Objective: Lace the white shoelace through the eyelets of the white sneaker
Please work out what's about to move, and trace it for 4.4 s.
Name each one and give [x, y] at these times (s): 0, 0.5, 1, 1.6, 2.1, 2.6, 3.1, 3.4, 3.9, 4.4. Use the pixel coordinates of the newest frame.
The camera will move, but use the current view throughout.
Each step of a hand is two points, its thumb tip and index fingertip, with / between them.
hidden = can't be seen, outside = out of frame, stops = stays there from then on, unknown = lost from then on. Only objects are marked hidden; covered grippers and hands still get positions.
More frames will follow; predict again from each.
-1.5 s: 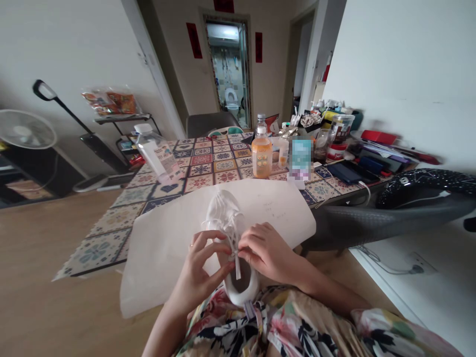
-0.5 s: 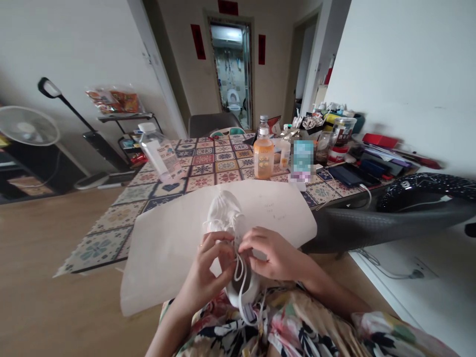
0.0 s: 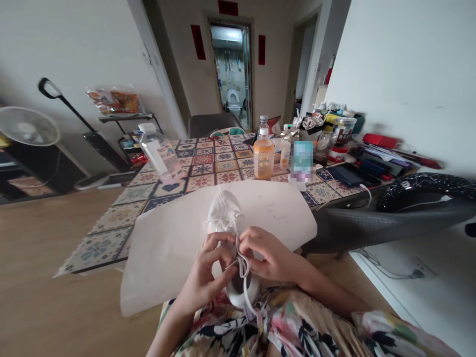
white shoelace: [242, 266] [233, 259] [235, 251] [239, 259] [237, 263] [240, 261] [236, 252] stops
left hand: [235, 263]/[228, 274] [171, 291]/[177, 294] [158, 338]/[188, 335] [244, 279]/[241, 288] [239, 277]/[241, 283] [241, 274]/[243, 278] [171, 238]/[168, 243] [192, 245]/[196, 250] [214, 261]/[210, 270] [220, 257]/[220, 264]
right hand: [243, 262]/[243, 263] [264, 258]/[262, 261] [282, 233]/[276, 236] [251, 281]/[248, 286] [247, 277]/[238, 278] [248, 282]/[245, 283] [291, 216]/[289, 224] [261, 242]/[268, 251] [253, 255]/[255, 258] [255, 257]/[252, 258]

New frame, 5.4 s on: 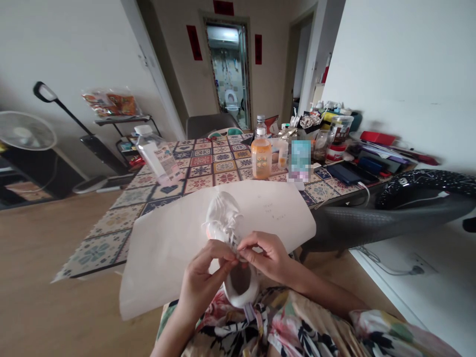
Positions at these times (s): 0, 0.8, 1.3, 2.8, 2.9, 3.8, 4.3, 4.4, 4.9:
white shoelace: [236, 252] [234, 254] [232, 250] [237, 262] [237, 261] [230, 249] [238, 265] [237, 266] [238, 269]
left hand: [235, 259]/[234, 264] [230, 256]/[235, 255] [232, 254]/[227, 246] [230, 261]/[236, 268] [231, 261]/[236, 268] unknown
right hand: [240, 252]/[237, 255] [233, 263]/[236, 259] [237, 260]/[234, 261] [244, 258]/[244, 259] [244, 259]/[241, 259] [286, 226]/[279, 234] [237, 268]/[241, 278] [238, 269]/[240, 280] [238, 277]/[240, 283]

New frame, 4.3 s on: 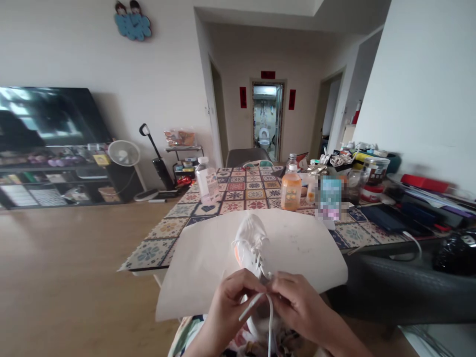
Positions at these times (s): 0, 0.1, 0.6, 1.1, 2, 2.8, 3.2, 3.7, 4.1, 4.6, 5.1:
white shoelace: [266, 292] [266, 293] [266, 297] [271, 286] [264, 280] [261, 271] [259, 271] [263, 269] [263, 272] [262, 273] [263, 269]
left hand: [267, 294]/[267, 300] [267, 295]/[264, 302] [266, 297]/[263, 302] [263, 295]/[261, 304] [261, 286]/[257, 292] [224, 257]/[227, 257] [244, 278]/[241, 285] [238, 272]/[237, 281] [247, 265]/[246, 276] [257, 277]/[257, 275] [261, 272]/[261, 278]
right hand: [266, 295]/[268, 309] [267, 297]/[267, 309] [266, 306]/[267, 313] [274, 277]/[278, 292] [269, 296]/[262, 294] [294, 257]/[296, 273] [276, 273]/[274, 276] [284, 279]/[284, 282] [282, 279]/[279, 279] [265, 272]/[261, 276] [266, 277]/[264, 280]

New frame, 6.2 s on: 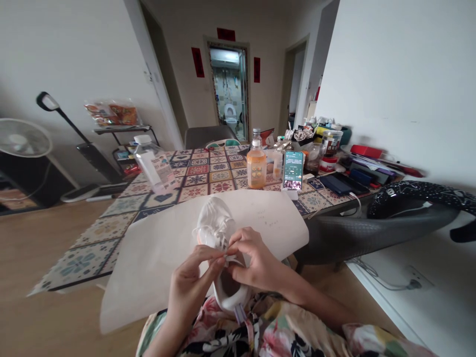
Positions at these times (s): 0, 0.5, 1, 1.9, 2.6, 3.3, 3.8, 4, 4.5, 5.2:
white shoelace: [225, 254] [223, 259] [221, 256] [231, 267] [229, 270] [228, 258] [234, 272] [232, 281] [228, 274] [229, 274]
left hand: [223, 259]/[226, 259] [218, 253]/[212, 255] [211, 243]/[205, 235] [225, 266]/[226, 261] [227, 269]/[222, 277] [139, 299]/[144, 305] [222, 290]/[223, 282] [231, 284]/[229, 285] [228, 284]/[228, 293] [225, 276]/[219, 286]
right hand: [224, 268]/[226, 260] [224, 274]/[227, 278] [225, 277]/[233, 279] [241, 251]/[240, 257] [231, 265]/[235, 266] [290, 223]/[287, 235] [241, 269]/[242, 271] [233, 290]/[228, 292] [235, 280]/[231, 285] [238, 281]/[232, 284]

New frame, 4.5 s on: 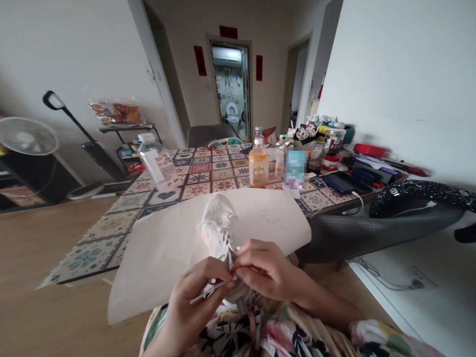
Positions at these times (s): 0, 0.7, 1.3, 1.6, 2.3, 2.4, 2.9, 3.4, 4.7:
white shoelace: [231, 270] [231, 269] [229, 251] [229, 255] [228, 249] [227, 246] [230, 254] [228, 248] [227, 255]
left hand: [231, 280]/[230, 288] [228, 272]/[221, 281] [175, 251]/[180, 259] [211, 263]/[209, 275] [210, 255]/[214, 264] [216, 257]/[218, 265] [234, 254]/[230, 253] [231, 255]/[226, 260] [214, 241]/[217, 244]
right hand: [238, 275]/[233, 280] [240, 277]/[234, 280] [269, 224]/[272, 239] [244, 252]/[246, 256] [242, 243]/[241, 246] [238, 243]/[237, 248] [233, 257]/[233, 256] [234, 255]/[229, 248] [233, 281]/[240, 283]

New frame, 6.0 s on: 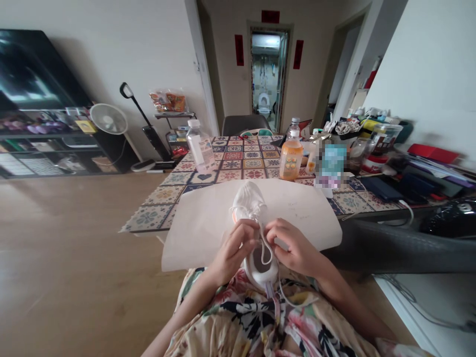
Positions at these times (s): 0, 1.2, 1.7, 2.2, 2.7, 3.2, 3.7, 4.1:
white shoelace: [263, 244] [262, 234] [263, 249] [261, 248] [262, 247] [258, 235] [256, 236] [254, 236]
left hand: [255, 239]/[253, 246] [209, 262]/[211, 275] [262, 257]/[261, 264] [261, 254]/[260, 260] [260, 252]/[257, 256] [216, 215]/[209, 217] [232, 229]/[232, 234] [238, 247]/[239, 248]
right hand: [272, 244]/[269, 248] [328, 216]/[322, 225] [270, 263]/[267, 268] [267, 255]/[264, 256] [264, 259]/[262, 255] [318, 223]/[310, 231] [273, 234]/[280, 245] [278, 239]/[277, 241]

